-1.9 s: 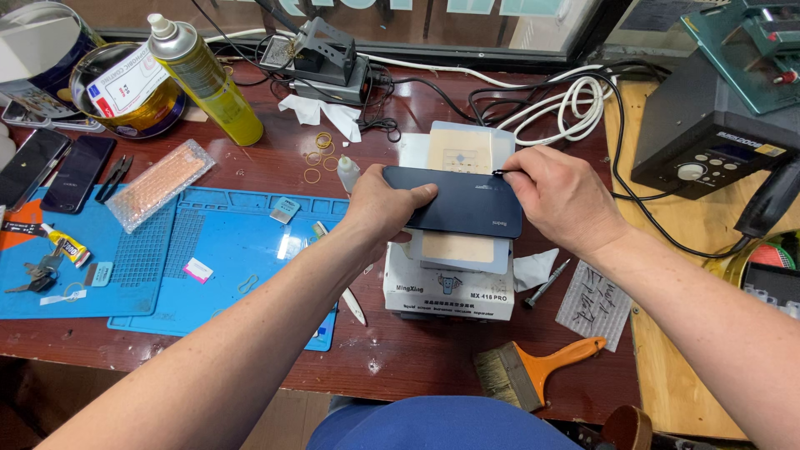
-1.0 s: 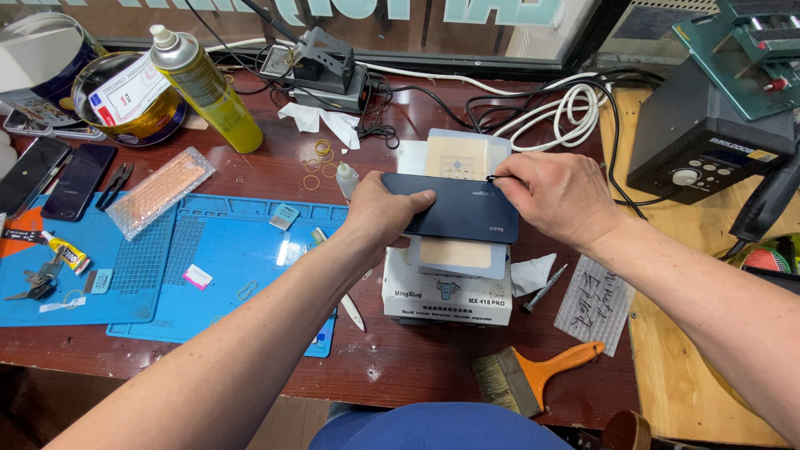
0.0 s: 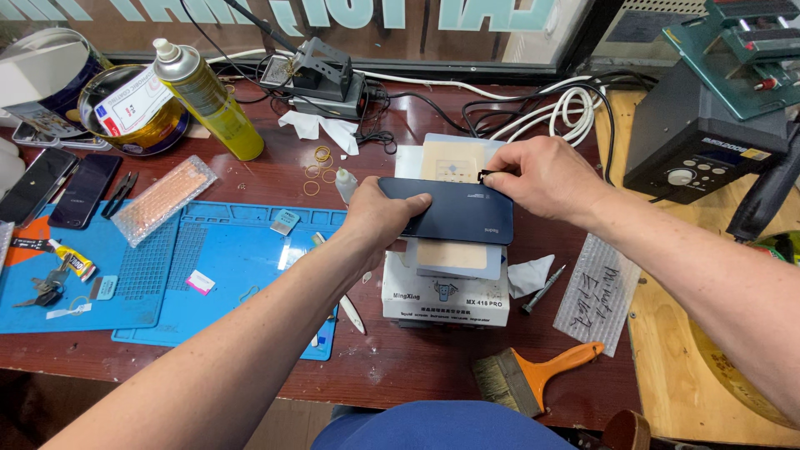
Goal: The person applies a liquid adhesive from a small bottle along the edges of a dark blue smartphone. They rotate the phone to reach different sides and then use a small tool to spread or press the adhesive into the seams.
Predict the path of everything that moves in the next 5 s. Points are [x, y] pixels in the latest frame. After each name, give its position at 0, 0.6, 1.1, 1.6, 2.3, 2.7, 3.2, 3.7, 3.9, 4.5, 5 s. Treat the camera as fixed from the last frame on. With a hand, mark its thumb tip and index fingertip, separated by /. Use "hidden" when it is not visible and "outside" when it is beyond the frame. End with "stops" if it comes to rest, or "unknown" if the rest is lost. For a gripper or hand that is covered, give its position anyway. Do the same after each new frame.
small clear plastic pick: hidden hidden hidden hidden hidden hidden hidden hidden hidden [511, 155] [497, 172]
left hand: [428, 196]/[400, 192] [431, 197]/[401, 192] [430, 196]/[402, 192] [431, 198]/[401, 192] [430, 199]/[402, 194] [430, 198]/[394, 186] [277, 213]/[280, 215] [273, 239]/[273, 232] [279, 187]/[277, 192] [479, 161]/[483, 151] [482, 176]/[488, 169]
right hand: [491, 180]/[491, 173] [491, 181]/[493, 177] [491, 181]/[493, 177] [493, 183]/[495, 185] [486, 181]/[490, 185] [489, 181]/[487, 175] [497, 132]/[499, 118] [482, 114]/[479, 114] [483, 132]/[483, 127] [520, 163]/[514, 157] [511, 175]/[499, 166]

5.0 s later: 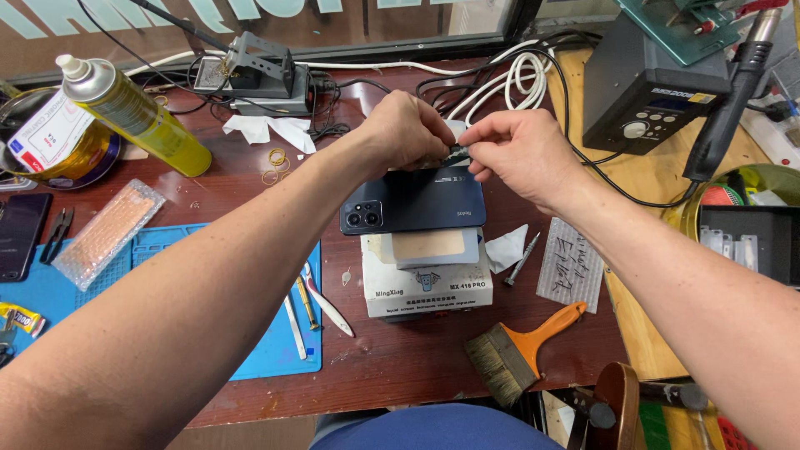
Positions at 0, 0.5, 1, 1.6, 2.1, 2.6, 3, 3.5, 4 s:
small clear plastic pick: [459, 149] [454, 158] [453, 159] [455, 160] [447, 162] stops
right hand: [473, 150]/[461, 143] [459, 155]/[452, 151] [462, 160]/[453, 154] [462, 159]/[455, 154] [454, 155]/[450, 150] [458, 165]/[458, 157] [455, 156]/[450, 154] stops

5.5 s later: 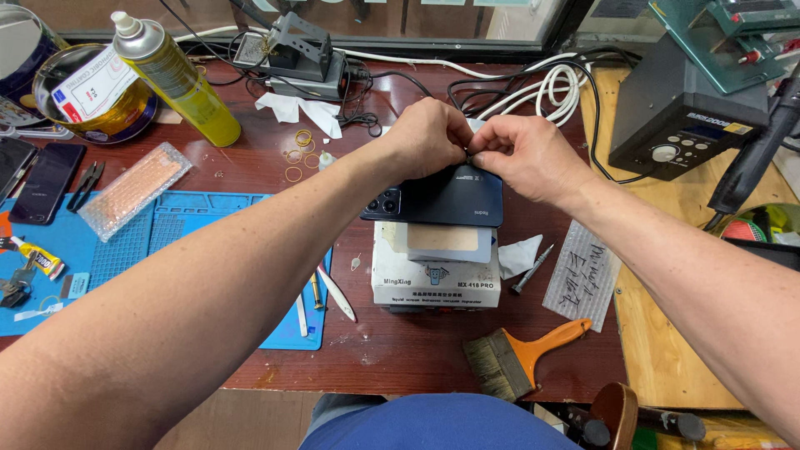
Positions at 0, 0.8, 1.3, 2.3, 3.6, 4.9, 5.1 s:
dark razor blade: [469, 154] [468, 136] [454, 135] stops
small translucent dropper bottle: [326, 161] [326, 161] [326, 161] [326, 171] [514, 167] [500, 147] [498, 145]
left hand: [459, 157]/[467, 147] [456, 141]/[462, 130] [446, 197]/[402, 152] [332, 169]/[309, 141] [381, 178]/[378, 184] stops
right hand: [479, 160]/[475, 154] [479, 161]/[473, 156] [480, 158]/[470, 154] [488, 123]/[490, 106] [507, 177]/[523, 165] [496, 164]/[507, 141] [495, 163]/[505, 141]

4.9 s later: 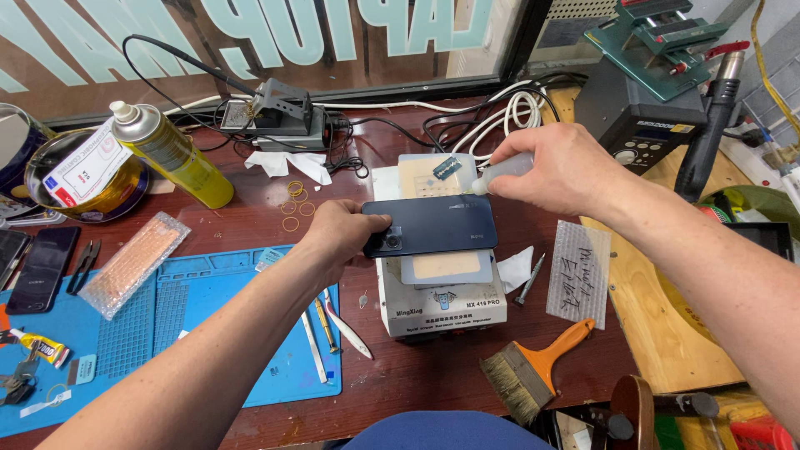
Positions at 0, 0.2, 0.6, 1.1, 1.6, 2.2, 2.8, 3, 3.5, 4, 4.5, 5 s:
dark blue smartphone: [430, 226] [429, 226] [429, 224] [429, 224] [429, 224] [431, 223] [424, 223] [424, 220] [428, 219] [415, 183] [420, 162] [422, 160]
dark razor blade: [446, 167] [446, 167] [446, 167] [446, 167] [446, 167] [446, 167] [475, 131] hidden hidden hidden hidden hidden
small translucent dropper bottle: [504, 174] [500, 172] [524, 144] [316, 170] [315, 196] stops
left hand: [387, 218]/[382, 223] [388, 218]/[383, 224] [382, 199]/[352, 192] [328, 167]/[310, 150] [320, 200]/[300, 170] [394, 235]/[383, 238] [384, 230]/[378, 232] [384, 230]/[381, 229] [383, 224]/[386, 228] [359, 173]/[370, 183] [401, 109]/[409, 113] [418, 142]/[414, 126]
right hand: [496, 187]/[500, 164] [495, 187]/[499, 164] [507, 141]/[504, 131] [455, 128]/[463, 101] [492, 191]/[493, 201] [475, 139]/[481, 135] [475, 130]/[476, 129] [478, 165]/[476, 167] [499, 242]/[503, 247] [480, 258]/[492, 244] [464, 190]/[461, 185] [467, 183]/[466, 180]

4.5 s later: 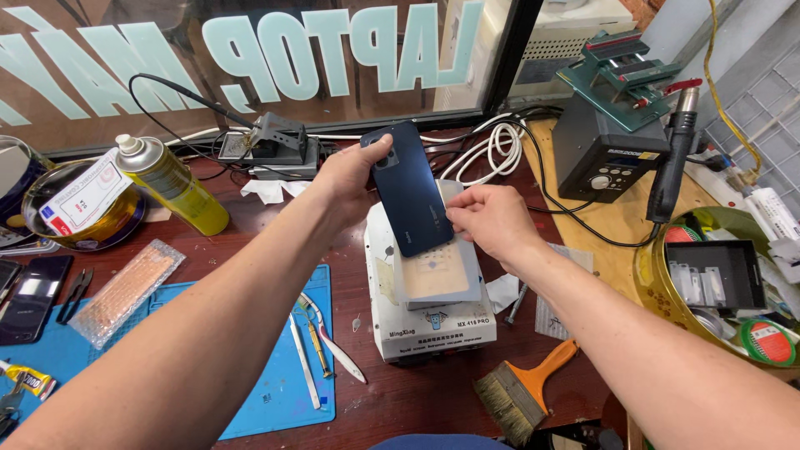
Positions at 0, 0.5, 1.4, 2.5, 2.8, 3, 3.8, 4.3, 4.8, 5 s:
left hand: [389, 141]/[396, 145] [405, 171]/[402, 157] stops
right hand: [449, 214]/[446, 210] [452, 208]/[451, 205] [446, 211]/[447, 210] [447, 214]/[449, 221] [445, 215]/[449, 223] stops

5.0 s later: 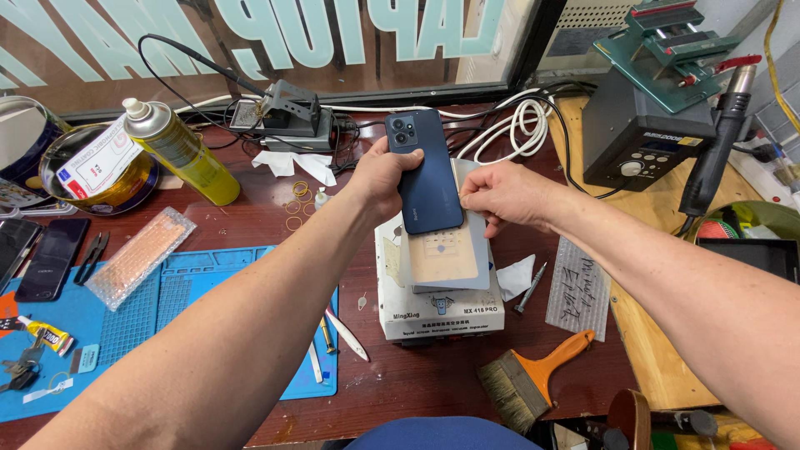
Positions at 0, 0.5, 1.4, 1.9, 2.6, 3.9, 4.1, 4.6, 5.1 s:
dark blue smartphone: [424, 172] [423, 172] [423, 172] [423, 171] [425, 172] [424, 172] [422, 169] [320, 167] [263, 178]
small translucent dropper bottle: [322, 198] [322, 198] [322, 198] [322, 198] [322, 198] [322, 198] [322, 198] [341, 189] [356, 182]
left hand: [421, 151]/[420, 138] [421, 151]/[420, 139] [420, 151]/[418, 137] [420, 151]/[419, 139] [421, 151]/[418, 139] [422, 153]/[419, 141] [416, 148]/[414, 136] [302, 149]/[315, 146] [237, 162]/[256, 160]
right hand: [461, 204]/[465, 212] [461, 207]/[467, 216] [462, 212]/[466, 219] [462, 197]/[462, 210] [461, 199]/[466, 211] [462, 206]/[467, 217] [463, 200]/[456, 199] [461, 168]/[453, 157] [354, 199]/[370, 161]

